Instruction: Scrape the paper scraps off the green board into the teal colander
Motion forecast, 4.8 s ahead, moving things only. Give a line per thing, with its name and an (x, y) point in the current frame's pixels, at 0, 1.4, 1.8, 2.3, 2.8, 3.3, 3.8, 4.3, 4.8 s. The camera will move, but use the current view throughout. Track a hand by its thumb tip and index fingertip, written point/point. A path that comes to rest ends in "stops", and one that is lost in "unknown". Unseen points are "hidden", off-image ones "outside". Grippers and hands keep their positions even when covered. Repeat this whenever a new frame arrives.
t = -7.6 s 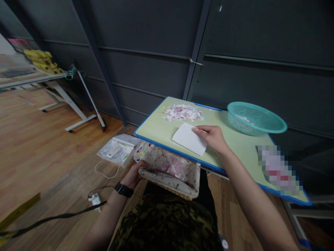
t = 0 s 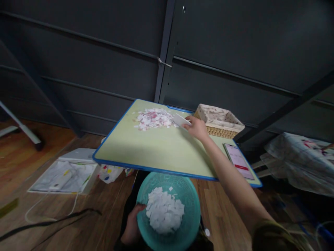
white plastic scraper: (180, 121) (182, 125) (181, 126) (184, 125) (183, 128) (183, 129) (184, 127) (186, 126) (187, 123)
teal plastic colander: (168, 211) (173, 205) stops
left hand: (148, 206)/(146, 206) (153, 201)/(157, 192) (155, 201)/(159, 197) (154, 200)/(158, 197) (155, 200)/(158, 196) (153, 199)/(158, 198) stops
right hand: (184, 124)/(185, 121) (186, 124)/(187, 119) (185, 125)/(186, 120) (188, 124)/(189, 119) (187, 126)/(187, 121) (187, 127)/(187, 121) (187, 126)/(187, 121) (190, 124)/(191, 120) (192, 122)/(193, 117)

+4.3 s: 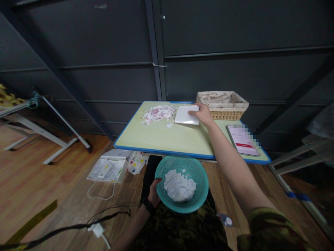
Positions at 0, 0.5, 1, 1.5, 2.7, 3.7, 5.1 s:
white plastic scraper: (186, 115) (187, 113) (184, 116) (184, 118) (181, 118) (180, 126) (175, 136)
teal plastic colander: (182, 184) (181, 184) (182, 184) (181, 184) (182, 184) (166, 178) (167, 181)
small clump of white paper scraps: (170, 125) (170, 125) (170, 125) (170, 128) (170, 129) (170, 139) hidden
left hand: (163, 179)/(168, 177) (162, 179)/(167, 178) (163, 180)/(167, 177) (163, 179)/(167, 177) (163, 179)/(167, 175) (144, 171)/(147, 168) (144, 171)/(147, 167)
right hand: (188, 113)/(190, 109) (190, 110)/(192, 105) (186, 113)/(187, 110) (185, 114)/(187, 111) (183, 116)/(184, 112) (181, 125)/(180, 119) (178, 133)/(177, 128)

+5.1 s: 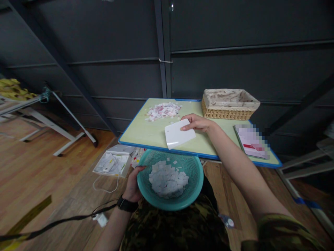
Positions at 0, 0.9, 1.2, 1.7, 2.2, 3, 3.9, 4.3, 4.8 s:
white plastic scraper: (180, 134) (185, 125) (183, 118) (186, 118) (183, 131) (183, 131) (191, 110) (184, 118) (185, 120)
right hand: (182, 131)/(181, 126) (186, 122)/(185, 117) (185, 116)/(186, 111) (187, 116)/(188, 112) (184, 126)/(183, 121) (185, 129)/(185, 124) (192, 108)/(196, 105) (186, 115)/(188, 114) (186, 118)/(189, 115)

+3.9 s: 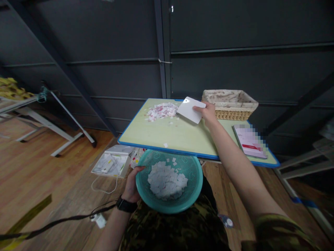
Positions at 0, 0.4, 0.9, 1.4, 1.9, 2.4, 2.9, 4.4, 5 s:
white plastic scraper: (190, 110) (183, 118) (184, 120) (184, 119) (183, 118) (181, 123) (180, 126) (184, 113) (188, 113)
right hand: (192, 108)/(196, 106) (185, 115)/(188, 114) (185, 118)/(188, 116) (185, 116)/(188, 115) (184, 116)/(187, 115) (182, 122)/(184, 120) (181, 125)/(184, 123) (188, 112)/(188, 108) (191, 112)/(190, 106)

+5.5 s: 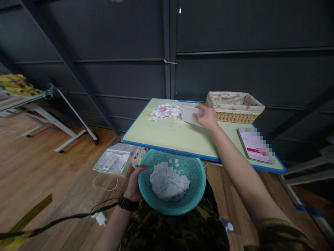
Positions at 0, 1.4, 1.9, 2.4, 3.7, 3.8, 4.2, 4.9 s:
white plastic scraper: (192, 116) (180, 119) (178, 121) (179, 120) (185, 112) (186, 114) (183, 115) (176, 119)
teal plastic colander: (172, 181) (172, 181) (172, 181) (172, 181) (176, 186) (175, 183) (172, 180) (162, 172)
left hand: (149, 168)/(154, 164) (148, 168)/(151, 167) (148, 168)/(152, 166) (149, 168)/(151, 166) (156, 177)/(160, 173) (156, 178)/(160, 174) (154, 177)/(157, 173) (143, 164)/(144, 163)
right hand: (195, 115)/(194, 109) (186, 119)/(185, 119) (183, 121)/(186, 123) (183, 120)/(185, 123) (189, 110)/(188, 103) (189, 112)/(188, 104) (188, 113)/(185, 106) (180, 119)/(178, 116)

